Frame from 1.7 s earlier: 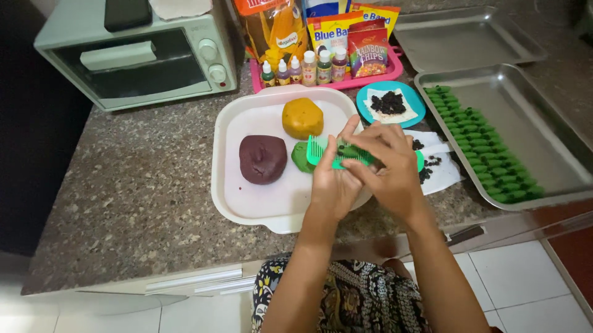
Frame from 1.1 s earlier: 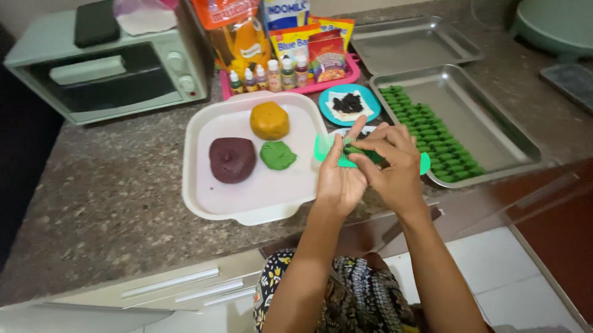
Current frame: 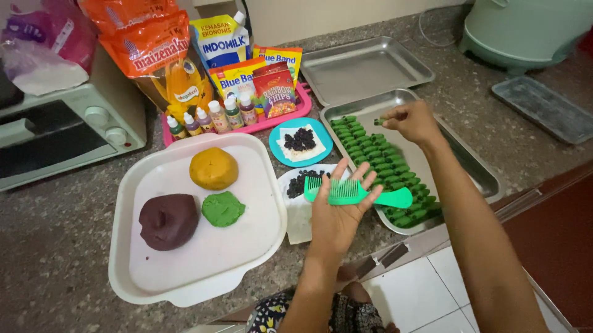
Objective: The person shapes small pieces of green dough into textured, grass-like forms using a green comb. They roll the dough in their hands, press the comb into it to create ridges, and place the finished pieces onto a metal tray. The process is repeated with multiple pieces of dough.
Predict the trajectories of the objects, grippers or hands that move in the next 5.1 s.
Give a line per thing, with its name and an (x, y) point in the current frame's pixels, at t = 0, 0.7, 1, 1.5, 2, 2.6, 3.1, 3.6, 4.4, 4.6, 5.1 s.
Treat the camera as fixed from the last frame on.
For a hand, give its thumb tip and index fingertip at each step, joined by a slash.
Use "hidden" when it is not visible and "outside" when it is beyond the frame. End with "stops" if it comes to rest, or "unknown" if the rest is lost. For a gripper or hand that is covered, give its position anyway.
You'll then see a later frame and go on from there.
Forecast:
green plastic comb: (357, 193) (363, 193) (363, 191) (363, 192) (364, 191) (364, 193) (362, 192) (316, 191) (168, 214) (161, 214) (157, 214)
small green dough piece: (381, 121) (377, 130) (373, 130) (373, 131) (374, 131) (374, 131) (374, 131) (374, 131) hidden hidden hidden
left hand: (324, 175)/(346, 160) (334, 174)/(352, 160) (335, 175)/(352, 160) (336, 174)/(353, 160) (335, 176)/(353, 161) (336, 175)/(353, 161) (332, 174)/(351, 160) (277, 176)/(302, 157) (114, 219)/(137, 187) (107, 219)/(129, 188) (105, 221)/(127, 190)
right hand: (383, 125)/(384, 118) (379, 128)/(377, 124) (376, 129)/(373, 125) (374, 128)/(371, 125) (385, 127)/(380, 126) (385, 124)/(381, 123) (390, 122)/(394, 105) (376, 149)/(375, 149) (219, 233)/(226, 198) (216, 230)/(228, 197) (199, 232)/(212, 200)

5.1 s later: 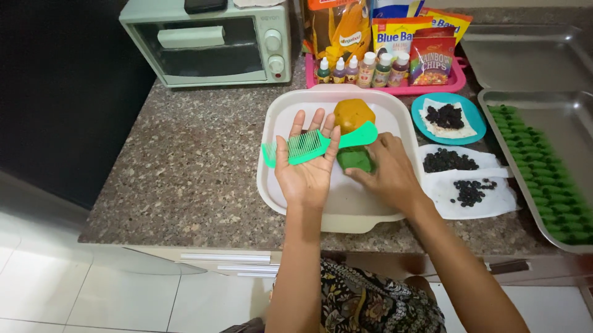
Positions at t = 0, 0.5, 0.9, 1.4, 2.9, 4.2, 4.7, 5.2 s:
green plastic comb: (320, 143) (312, 141) (313, 142) (313, 144) (315, 135) (318, 138) (316, 139) (337, 140)
small green dough piece: hidden hidden hidden hidden (306, 161) (308, 163) (306, 166) (324, 168)
left hand: (279, 135)/(302, 114) (272, 135)/(293, 113) (273, 136)/(293, 115) (272, 138)/(293, 116) (281, 126)/(296, 108) (283, 128)/(299, 109) (281, 129)/(296, 110) (301, 126)/(323, 103)
right hand: (343, 173)/(359, 148) (341, 168)/(335, 144) (344, 167)/(344, 151) (346, 167)/(351, 157) (343, 167)/(333, 150) (345, 167)/(342, 156) (352, 166)/(355, 157) (330, 165)/(328, 154)

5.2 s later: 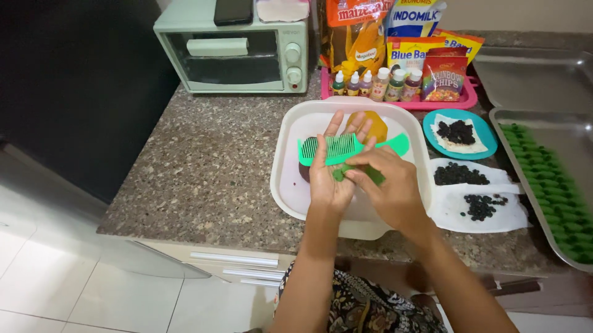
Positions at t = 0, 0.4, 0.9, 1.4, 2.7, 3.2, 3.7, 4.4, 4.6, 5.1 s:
green plastic comb: (353, 148) (353, 150) (363, 152) (361, 151) (380, 166) stops
small green dough piece: (339, 174) (337, 175) (341, 180) (344, 177) hidden hidden hidden (365, 197) (364, 195) (363, 191)
left hand: (319, 133)/(341, 112) (323, 135)/(346, 115) (328, 135)/(355, 117) (328, 136)/(354, 119) (344, 146)/(370, 144) (339, 139)/(372, 133) (344, 139)/(373, 128) (334, 141)/(372, 131) (337, 144)/(368, 130) (327, 137)/(362, 120)
right hand: (347, 171)/(344, 160) (336, 177)/(337, 174) (346, 178)/(342, 173) (344, 178)/(339, 168) (343, 145)/(383, 132) (345, 161)/(343, 121) (350, 147)/(352, 106) (365, 135)/(363, 95) (338, 163)/(340, 121) (337, 153)/(343, 115)

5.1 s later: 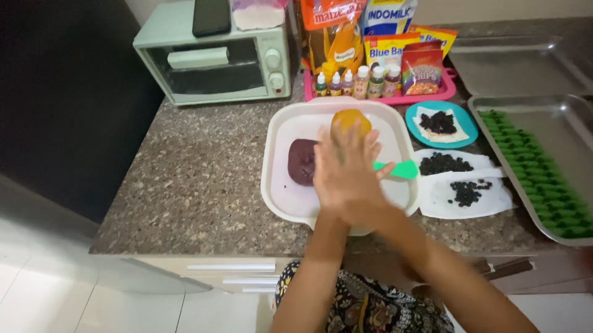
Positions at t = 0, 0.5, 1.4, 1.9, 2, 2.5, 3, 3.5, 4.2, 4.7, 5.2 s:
small green dough piece: (352, 190) (351, 187) (354, 166) (356, 155) (354, 154) (356, 164) hidden hidden (364, 154) stops
left hand: (312, 141)/(344, 121) (312, 148)/(350, 131) (327, 145)/(361, 127) (325, 144)/(358, 126) (323, 144)/(356, 125) (324, 145)/(358, 126) (325, 145)/(360, 128) (338, 144)/(371, 134) (345, 144)/(368, 132) stops
right hand: (323, 155)/(326, 117) (355, 130)/(361, 100) (349, 105)/(348, 74) (366, 130)/(360, 123) (354, 154)/(354, 136) (352, 168)/(351, 159) (345, 125)/(349, 124) (355, 95)/(364, 104) (361, 161)/(360, 147) (372, 161)/(371, 147) (369, 164)/(372, 152)

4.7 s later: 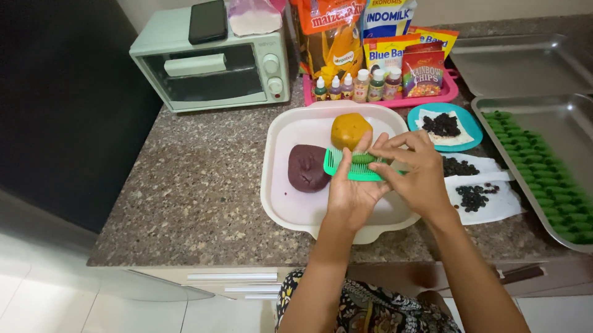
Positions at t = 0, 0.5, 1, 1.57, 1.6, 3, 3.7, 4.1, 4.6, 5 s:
green plastic comb: (377, 168) (377, 170) (375, 167) (365, 165) (365, 166) (401, 182) stops
small green dough piece: (364, 158) (363, 160) (357, 159) (347, 157) (347, 157) (384, 172) stops
left hand: (347, 148)/(370, 133) (346, 148)/(370, 135) (342, 147)/(364, 133) (333, 147)/(351, 131) (333, 147)/(351, 131) (370, 158)/(395, 145) stops
right hand: (371, 165)/(371, 150) (369, 167)/(372, 155) (379, 173)/(375, 157) (398, 192)/(392, 211) (398, 193)/(391, 207) (424, 182)/(426, 181) (377, 174)/(381, 165) (431, 168)/(430, 160) (468, 194)/(462, 193) (465, 198)/(460, 194)

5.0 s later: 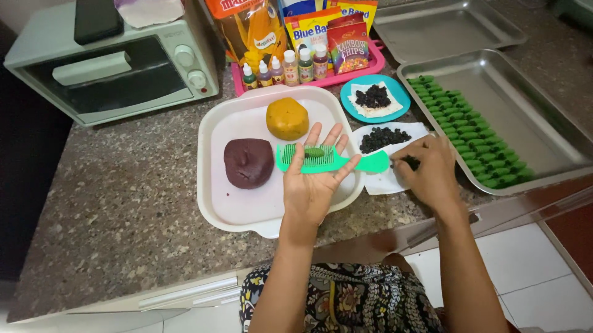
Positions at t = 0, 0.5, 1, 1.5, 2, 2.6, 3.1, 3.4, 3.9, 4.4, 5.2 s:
green plastic comb: (332, 160) (333, 160) (329, 160) (326, 160) (333, 159) (392, 156) (438, 148) (442, 147) (442, 141) (445, 140) (389, 123)
small green dough piece: (314, 152) (315, 152) (312, 151) (313, 153) (317, 154) (379, 148) (477, 90) (462, 81) (451, 89) (448, 91) hidden
left hand: (299, 143)/(320, 125) (299, 142)/(320, 125) (299, 140)/(322, 127) (299, 140)/(325, 131) (299, 139)/(326, 127) (353, 137)/(381, 119) (394, 128)/(424, 113) (400, 129)/(431, 115) (404, 123)/(430, 113) (407, 123)/(433, 112) (345, 114)/(368, 92)
right hand: (398, 164)/(393, 161) (401, 161)/(395, 161) (314, 147)/(311, 146) (319, 148)/(309, 149) (316, 164)/(312, 145) (386, 155)/(384, 143) (467, 97)/(470, 85) (463, 87)/(464, 76) (456, 89)/(454, 82) (451, 87)/(448, 84) (466, 78)/(471, 74)

